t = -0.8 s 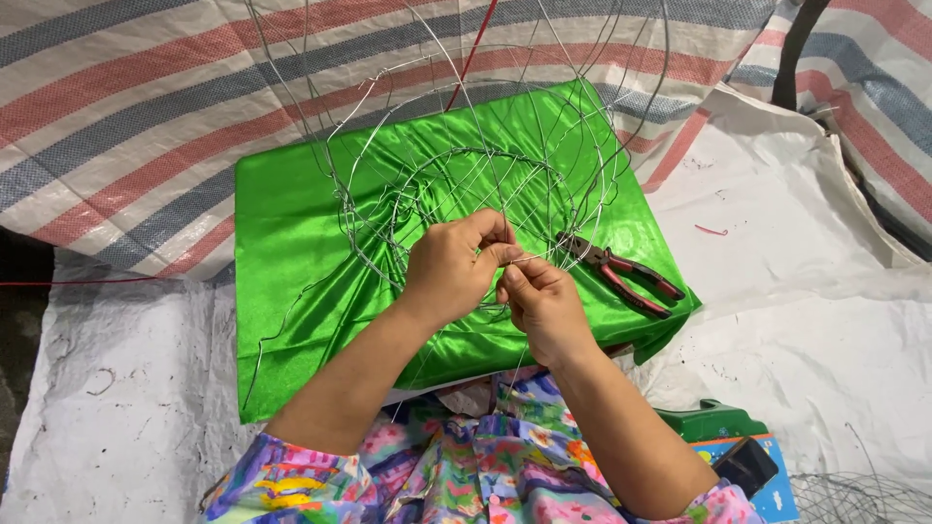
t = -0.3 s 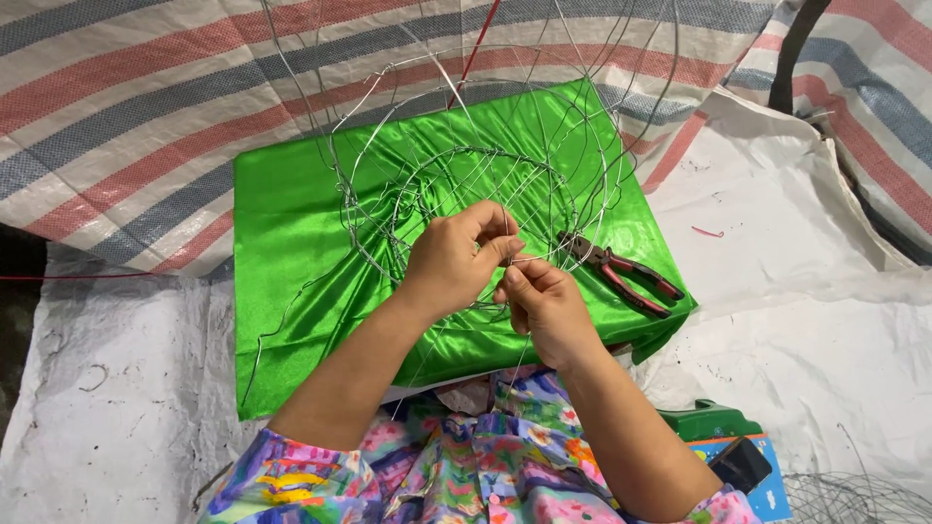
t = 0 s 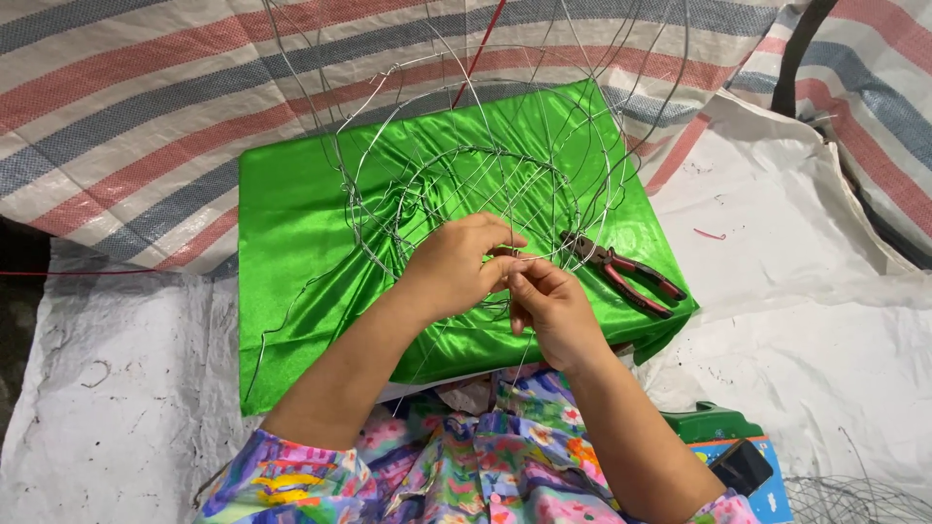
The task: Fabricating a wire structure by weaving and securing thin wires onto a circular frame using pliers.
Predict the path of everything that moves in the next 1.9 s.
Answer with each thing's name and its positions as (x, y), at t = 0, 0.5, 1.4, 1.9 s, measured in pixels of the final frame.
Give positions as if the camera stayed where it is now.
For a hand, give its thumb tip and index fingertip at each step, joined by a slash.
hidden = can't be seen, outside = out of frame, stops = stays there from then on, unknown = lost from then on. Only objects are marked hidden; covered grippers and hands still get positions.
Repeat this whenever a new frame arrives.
left hand: (518, 265)/(520, 247) (468, 311)/(469, 284) (507, 428)/(511, 364) (460, 382)/(463, 375)
right hand: (511, 272)/(504, 268) (567, 323)/(559, 304) (489, 445)/(459, 419) (545, 374)/(527, 364)

